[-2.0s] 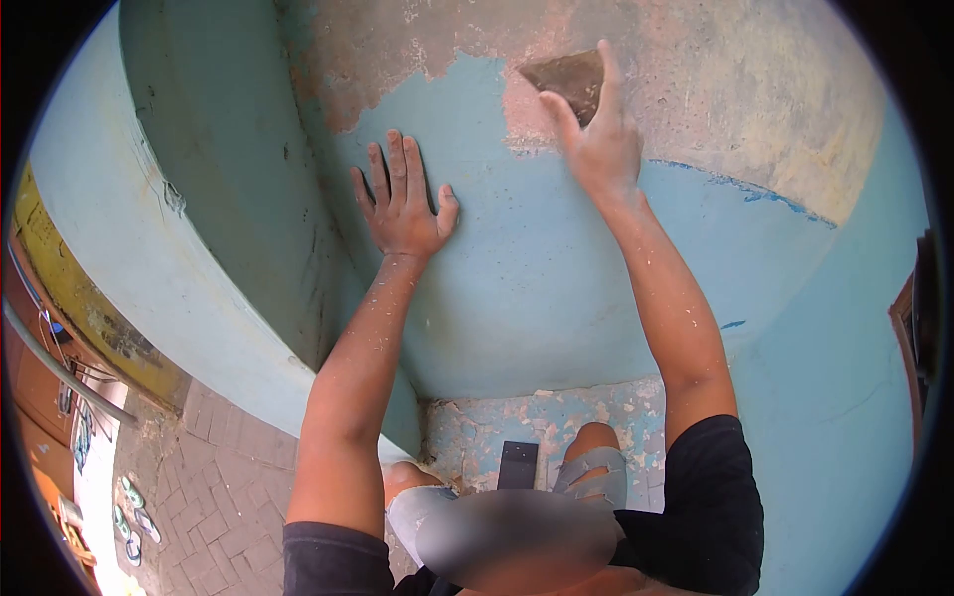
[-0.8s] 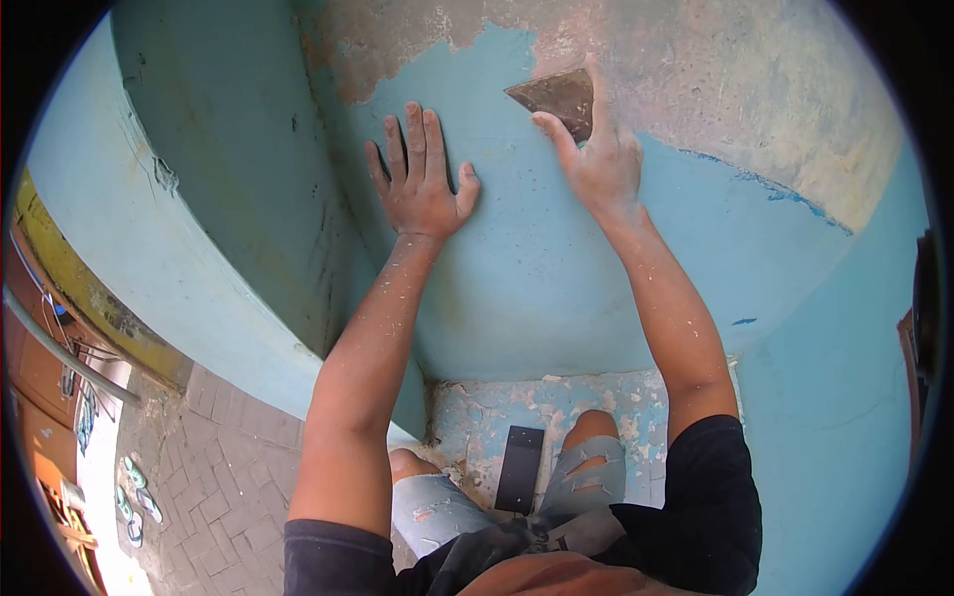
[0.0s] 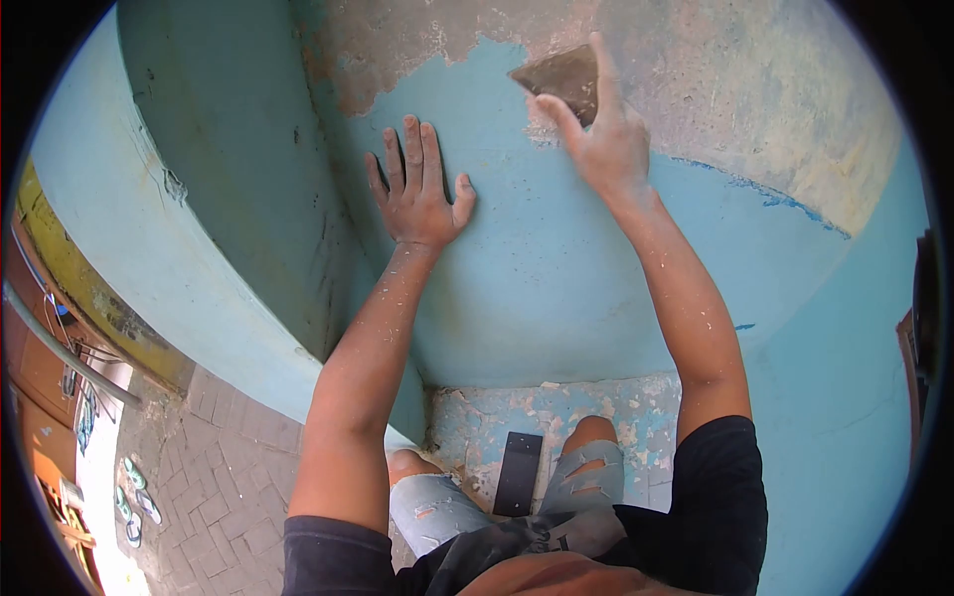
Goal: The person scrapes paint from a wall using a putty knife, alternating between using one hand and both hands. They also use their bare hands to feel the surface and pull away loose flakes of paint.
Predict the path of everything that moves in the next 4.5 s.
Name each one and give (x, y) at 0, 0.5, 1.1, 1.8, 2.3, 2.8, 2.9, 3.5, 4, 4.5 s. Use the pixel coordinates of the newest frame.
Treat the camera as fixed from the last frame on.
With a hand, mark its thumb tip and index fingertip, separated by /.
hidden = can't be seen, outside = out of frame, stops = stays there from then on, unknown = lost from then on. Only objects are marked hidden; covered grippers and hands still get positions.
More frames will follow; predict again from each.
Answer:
putty knife with green and gray handle: (575, 92) (589, 76) (573, 63) (555, 404) (558, 456) (555, 460) (558, 458) (583, 387) (593, 167) (582, 140)
right hand: (550, 88)/(616, 32) (551, 75)/(615, 16) (535, 71)/(592, 9) (546, 389)/(550, 387) (554, 439)/(548, 447) (560, 445)/(546, 453) (563, 445)/(549, 452) (575, 388)/(571, 381) (594, 176)/(597, 188) (577, 147)/(592, 155)

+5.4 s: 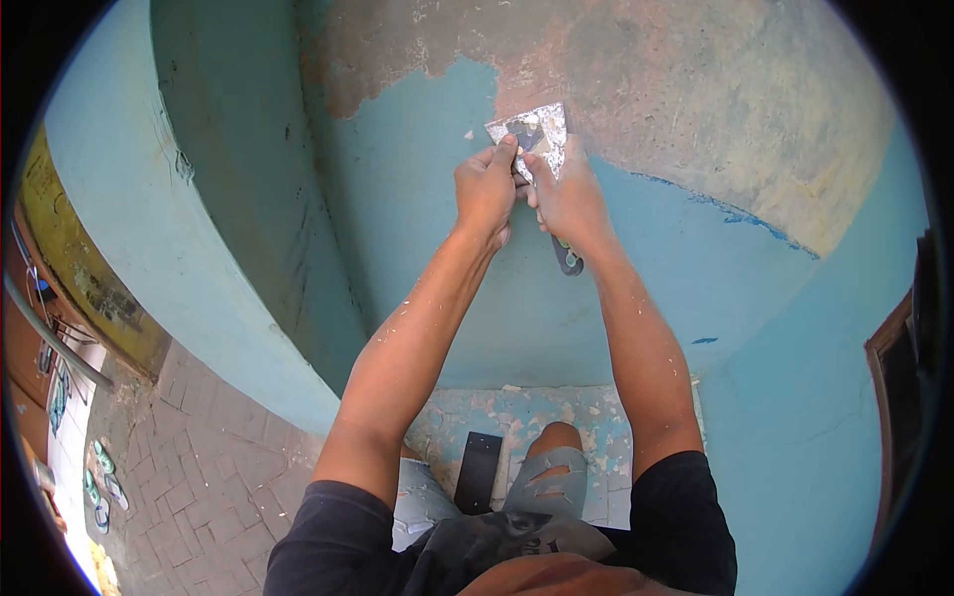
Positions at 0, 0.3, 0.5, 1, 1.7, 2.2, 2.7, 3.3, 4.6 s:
putty knife with green and gray handle: (538, 149) (529, 136) (534, 160) (536, 156) (534, 137) (538, 139) (534, 101) (526, 171) (518, 172)
left hand: (512, 139)/(528, 158) (504, 125)/(520, 144) (506, 140)/(520, 160) (508, 134)/(519, 156) (506, 111)/(518, 138) (508, 98)/(517, 128) (509, 76)/(519, 105) (502, 139)/(509, 170) (490, 149)/(500, 179)
right hand: (529, 161)/(549, 164) (520, 142)/(539, 146) (522, 162)/(538, 169) (520, 157)/(538, 165) (523, 138)/(537, 147) (523, 127)/(539, 139) (523, 100)/(542, 113) (508, 169)/(530, 177) (498, 181)/(524, 184)

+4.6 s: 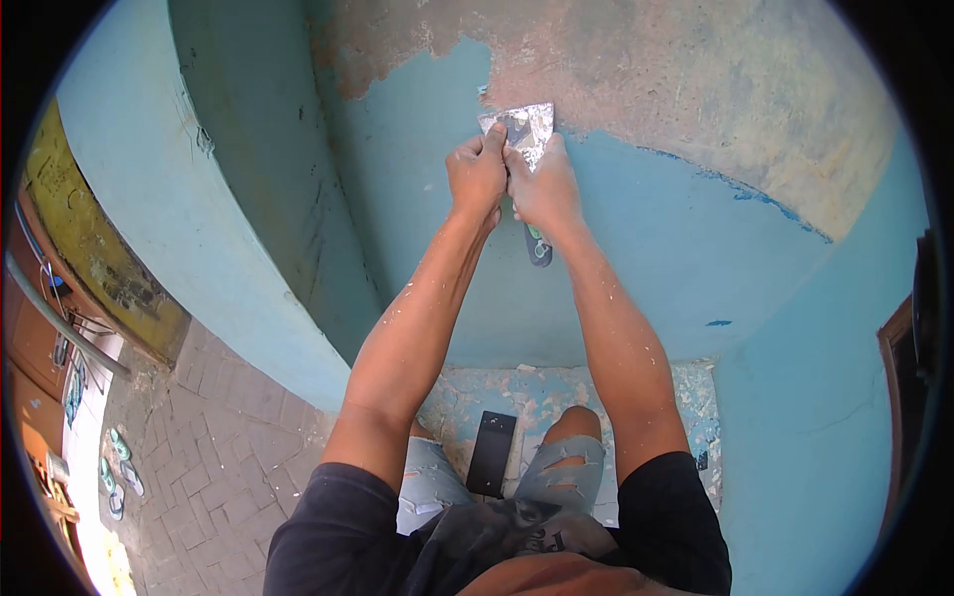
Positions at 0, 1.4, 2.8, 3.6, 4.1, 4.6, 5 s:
putty knife with green and gray handle: (525, 146) (527, 155) (517, 81) (533, 109) (518, 92) (516, 96) (515, 77)
left hand: (497, 125)/(507, 153) (502, 121)/(509, 147) (492, 59)/(501, 93) (509, 69)/(512, 93) (487, 69)/(500, 101) (489, 65)/(496, 97) (491, 53)/(496, 83)
right hand: (505, 155)/(532, 158) (504, 147)/(529, 154) (500, 86)/(525, 96) (510, 95)/(533, 108) (494, 98)/(525, 105) (492, 92)/(517, 104) (495, 81)/(521, 92)

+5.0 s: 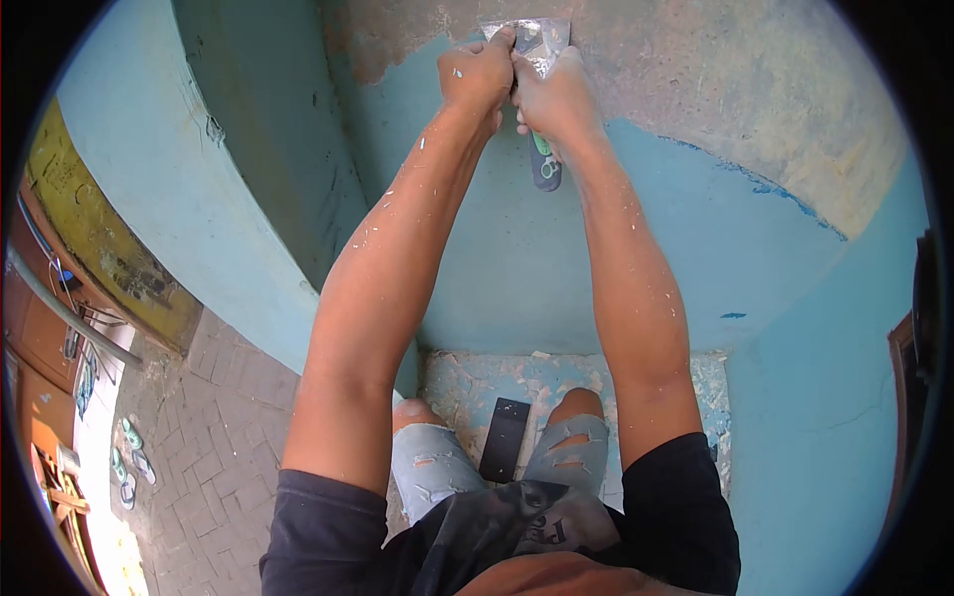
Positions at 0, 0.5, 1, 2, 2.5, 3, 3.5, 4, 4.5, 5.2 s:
putty knife with green and gray handle: (535, 63) (532, 111) (527, 100) (531, 97) (516, 64) (538, 93) (535, 52) (537, 62) (546, 72) (502, 414)
left hand: (511, 38)/(517, 69) (506, 75)/(512, 105) (501, 81)/(509, 109) (498, 61)/(508, 92) (490, 45)/(501, 75) (514, 54)/(517, 81) (508, 24)/(517, 58) (511, 38)/(519, 68) (530, 38)/(521, 67) (570, 218)/(593, 168)
right hand: (515, 66)/(542, 78) (507, 103)/(539, 112) (506, 110)/(537, 117) (505, 92)/(537, 97) (502, 76)/(529, 83) (510, 82)/(537, 95) (512, 55)/(547, 66) (517, 68)/(547, 79) (520, 61)/(549, 80) (487, 408)/(498, 406)

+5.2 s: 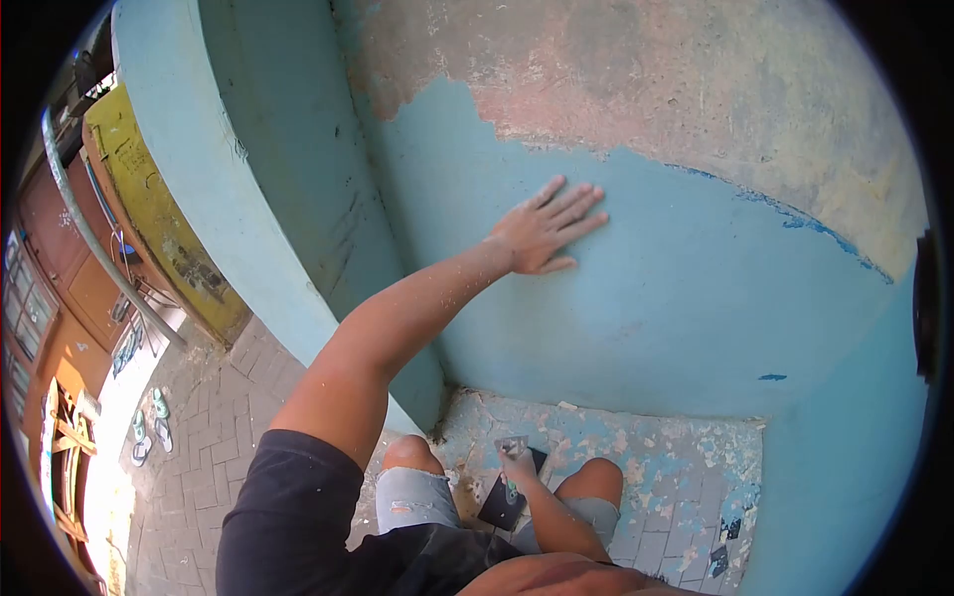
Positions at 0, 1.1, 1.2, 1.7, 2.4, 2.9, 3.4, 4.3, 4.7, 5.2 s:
putty knife with green and gray handle: (513, 459) (487, 440) (493, 442) (537, 444) (650, 368) (628, 285) (631, 181) (624, 134) (575, 151) (561, 137)
left hand: (578, 256)/(600, 203) (522, 257)/(526, 220) (522, 260)/(527, 224) (476, 159)/(446, 112) (453, 159)/(433, 111) (449, 168)/(432, 127) (448, 168)/(430, 128) (451, 172)/(430, 130) (453, 177)/(430, 135) (455, 179)/(430, 136)
right hand: (498, 450)/(510, 450) (475, 447)/(493, 441) (478, 447)/(497, 440) (524, 449)/(539, 443) (642, 373)/(646, 367) (605, 300)/(646, 271) (604, 202)/(658, 158) (600, 146)/(644, 105) (556, 169)/(591, 120) (544, 163)/(584, 118)

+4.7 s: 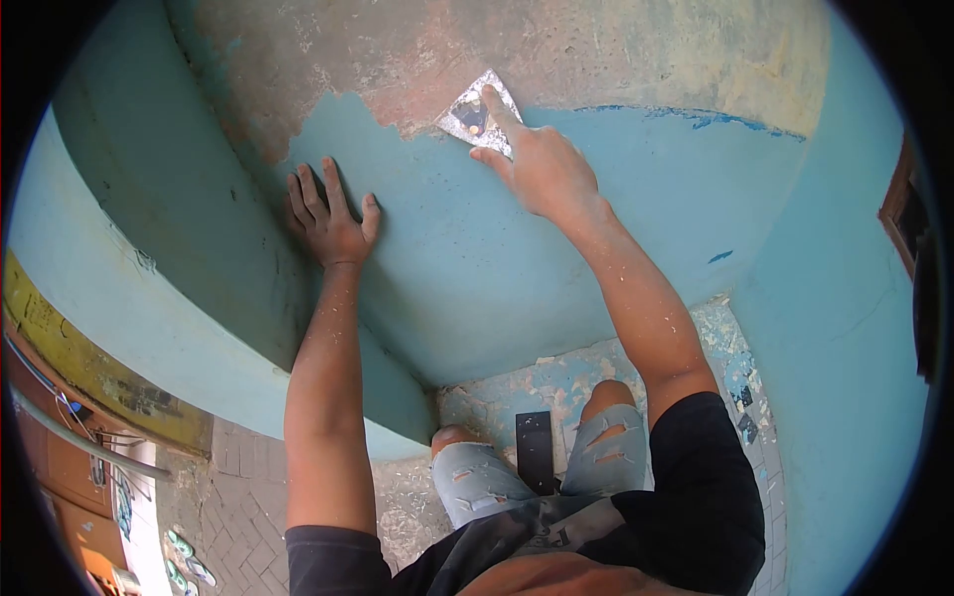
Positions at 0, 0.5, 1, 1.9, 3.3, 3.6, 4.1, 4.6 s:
putty knife with green and gray handle: (489, 125) (472, 116) (467, 107) (575, 170) (554, 195) (568, 193) (461, 234) (439, 224)
left hand: (365, 193)/(328, 159) (367, 194)/(329, 159) (367, 193)/(329, 159) (472, 333)/(470, 303) (556, 336)/(543, 324) (561, 256)/(558, 233) (420, 239)/(428, 238) (388, 245)/(388, 240)
right hand: (477, 149)/(495, 89) (465, 147)/(488, 89) (454, 140)/(483, 83) (584, 163)/(558, 150) (556, 193)/(543, 188) (571, 193)/(570, 167) (491, 258)/(487, 203) (480, 245)/(473, 213)

